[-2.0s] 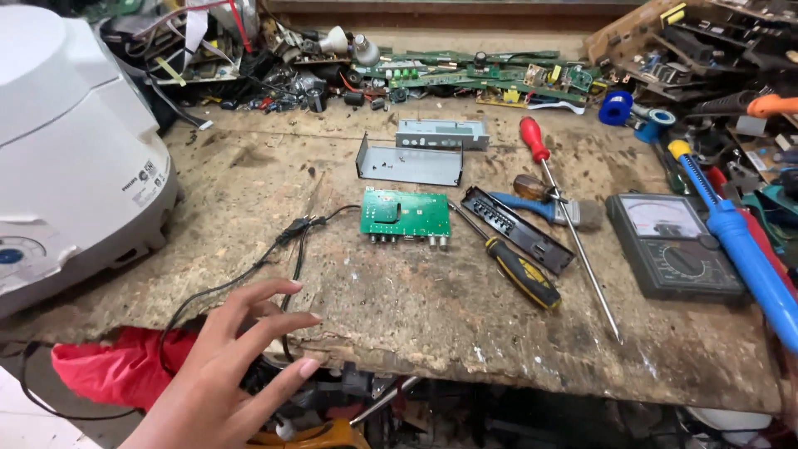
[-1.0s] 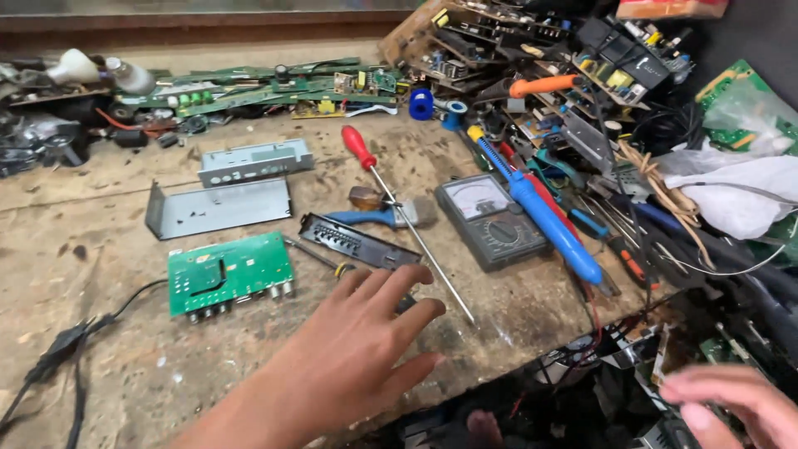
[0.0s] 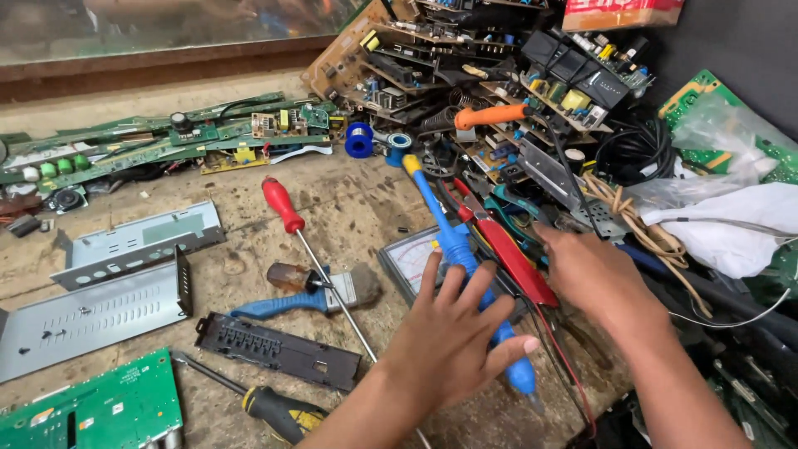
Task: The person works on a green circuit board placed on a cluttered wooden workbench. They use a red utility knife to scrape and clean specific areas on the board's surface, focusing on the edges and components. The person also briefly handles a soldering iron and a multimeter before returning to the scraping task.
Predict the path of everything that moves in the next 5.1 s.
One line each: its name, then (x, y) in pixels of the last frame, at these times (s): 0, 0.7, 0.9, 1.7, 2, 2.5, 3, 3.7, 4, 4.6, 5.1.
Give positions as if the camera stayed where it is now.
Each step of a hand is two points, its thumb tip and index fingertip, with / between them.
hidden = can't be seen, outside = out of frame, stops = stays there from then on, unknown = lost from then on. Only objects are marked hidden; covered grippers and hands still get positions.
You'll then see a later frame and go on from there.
green circuit board: (94, 414) (94, 414) (94, 414) (94, 414) (94, 414) (94, 414) (94, 414) (112, 416) (116, 414) (147, 436) outside
coil of thin yellow-green wire: hidden hidden hidden hidden (531, 211) (484, 290) (293, 331) (255, 294) stops
black plastic front panel: (279, 350) (279, 350) (279, 350) (279, 350) (279, 350) (279, 350) (279, 350) (228, 341) (260, 336) (267, 343) (297, 349)
left hand: (530, 347)/(501, 309) (557, 322)/(525, 278) (557, 320)/(521, 279) (556, 317)/(522, 285) (556, 317)/(519, 292) (467, 383)/(407, 265) outside outside outside outside outside
right hand: (565, 261)/(532, 225) (547, 238)/(533, 238) (538, 241)/(536, 248) (553, 244)/(541, 236) (556, 207)/(547, 218) (532, 280)/(510, 316) (274, 345)/(283, 366) outside/(233, 414) (260, 409)/(284, 372) (267, 415)/(281, 377) (395, 333)/(404, 321)

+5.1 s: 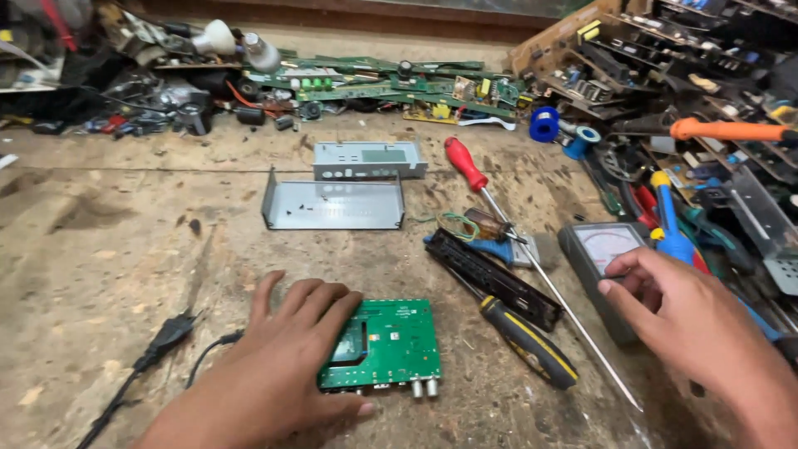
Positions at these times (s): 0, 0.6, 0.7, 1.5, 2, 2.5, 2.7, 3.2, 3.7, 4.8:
green circuit board: (378, 343) (356, 340) (361, 336) (367, 336) (362, 340) (355, 343) (356, 338) (359, 344) (363, 335) (366, 331)
red utility knife: (698, 259) (698, 259) (718, 261) outside (644, 244) (407, 282) (426, 265) (487, 333) (467, 346) (409, 315)
blue desoldering pump: (676, 243) (692, 267) (714, 273) (737, 258) hidden hidden hidden hidden hidden hidden
left hand: (374, 412)/(364, 299) (349, 380)/(349, 301) (337, 358)/(349, 298) (376, 396)/(367, 294) (354, 409)/(344, 297) (342, 412)/(326, 304) (344, 406)/(331, 300) (366, 422)/(345, 297) (367, 395)/(353, 299) (369, 377)/(350, 290)
right hand: (609, 292)/(612, 285) (739, 317)/(747, 304) (753, 321)/(760, 316) (706, 292)/(734, 305) (597, 225)/(601, 207) (495, 225)/(476, 216) (485, 234)/(460, 235) (439, 320)/(431, 297) (413, 336)/(421, 325) (406, 329)/(408, 327)

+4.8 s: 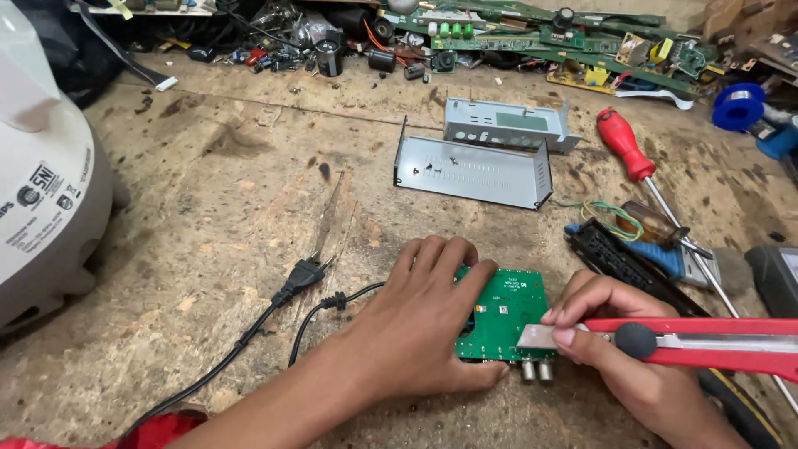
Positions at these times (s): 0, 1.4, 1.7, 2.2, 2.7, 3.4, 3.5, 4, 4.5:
green circuit board: (489, 316) (483, 334) (483, 333) (481, 331) stops
red utility knife: (686, 343) (671, 360) (669, 377) (650, 434) (652, 427) (652, 425) (654, 426) (651, 425) (650, 434)
left hand: (504, 373)/(491, 270) (498, 396)/(487, 281) (498, 393)/(486, 281) stops
right hand: (559, 330)/(560, 328) (544, 345)/(548, 351) (539, 352)/(545, 359) (531, 373)/(529, 391) (530, 367)/(529, 381) (533, 361)/(533, 379) (529, 365)/(533, 384) (532, 361)/(532, 379) (528, 366)/(527, 384)

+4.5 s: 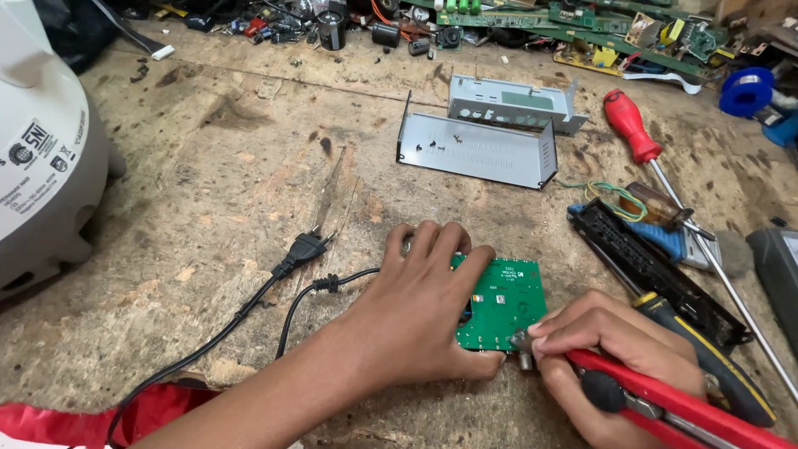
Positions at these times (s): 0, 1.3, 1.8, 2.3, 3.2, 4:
red utility knife: (657, 403) (661, 398) (663, 398) (660, 398) (725, 398) (698, 390)
left hand: (497, 364)/(489, 255) (501, 361)/(490, 253) (500, 360)/(489, 254) (500, 360)/(489, 251) (548, 325)/(548, 242) outside/(635, 380)
right hand: (535, 338)/(534, 356) (543, 334)/(544, 350) (543, 331)/(546, 346) (541, 332)/(544, 347) (584, 327)/(599, 317) (644, 298)/(663, 286)

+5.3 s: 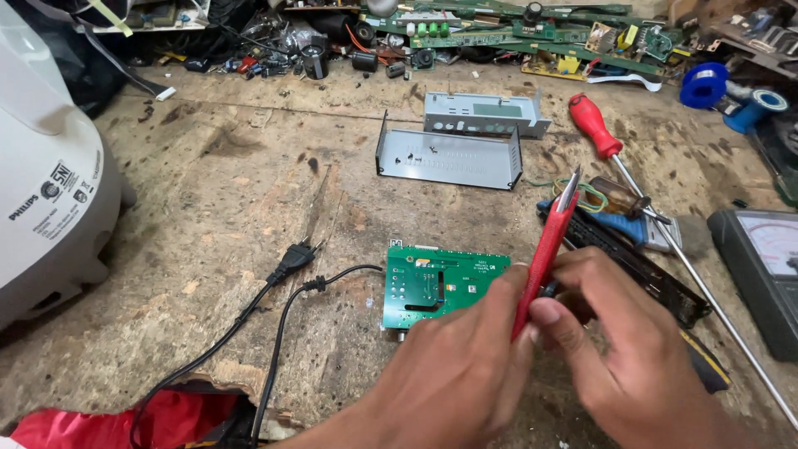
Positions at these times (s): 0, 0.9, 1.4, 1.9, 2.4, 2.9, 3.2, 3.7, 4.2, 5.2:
green circuit board: (446, 288) (446, 288) (446, 288) (459, 294) (470, 314) stops
red utility knife: (541, 264) (562, 277) (571, 281) (606, 248) (642, 247) (600, 306) (608, 299) (607, 306) (609, 311) (608, 315)
left hand: (538, 338)/(530, 277) (551, 358)/(538, 290) (580, 364)/(552, 291) (470, 356)/(456, 252) (474, 369)/(472, 268) (479, 369)/(473, 271) stops
right hand: (549, 304)/(542, 285) (562, 320)/(574, 295) (581, 286)/(556, 260) (616, 303)/(606, 203) (655, 248)/(603, 224) (544, 317)/(541, 311) (539, 313)/(544, 313) stops

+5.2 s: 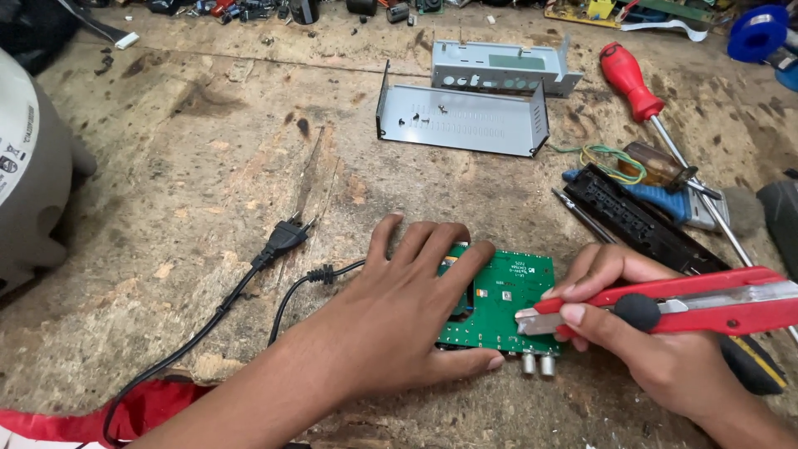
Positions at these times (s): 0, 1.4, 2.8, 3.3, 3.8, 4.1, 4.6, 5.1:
green circuit board: (490, 299) (478, 300) stops
red utility knife: (661, 309) (648, 366) (650, 375) (651, 377) (652, 379) (653, 369) (650, 371) (652, 375)
left hand: (501, 360)/(490, 252) (510, 355)/(472, 249) stops
right hand: (568, 305)/(573, 306) (540, 325)/(548, 340) (535, 326)/(542, 347) (536, 327)/(543, 345) (535, 328)/(542, 349) (542, 332)/(546, 341) (541, 337)/(538, 342) (542, 343)/(540, 346)

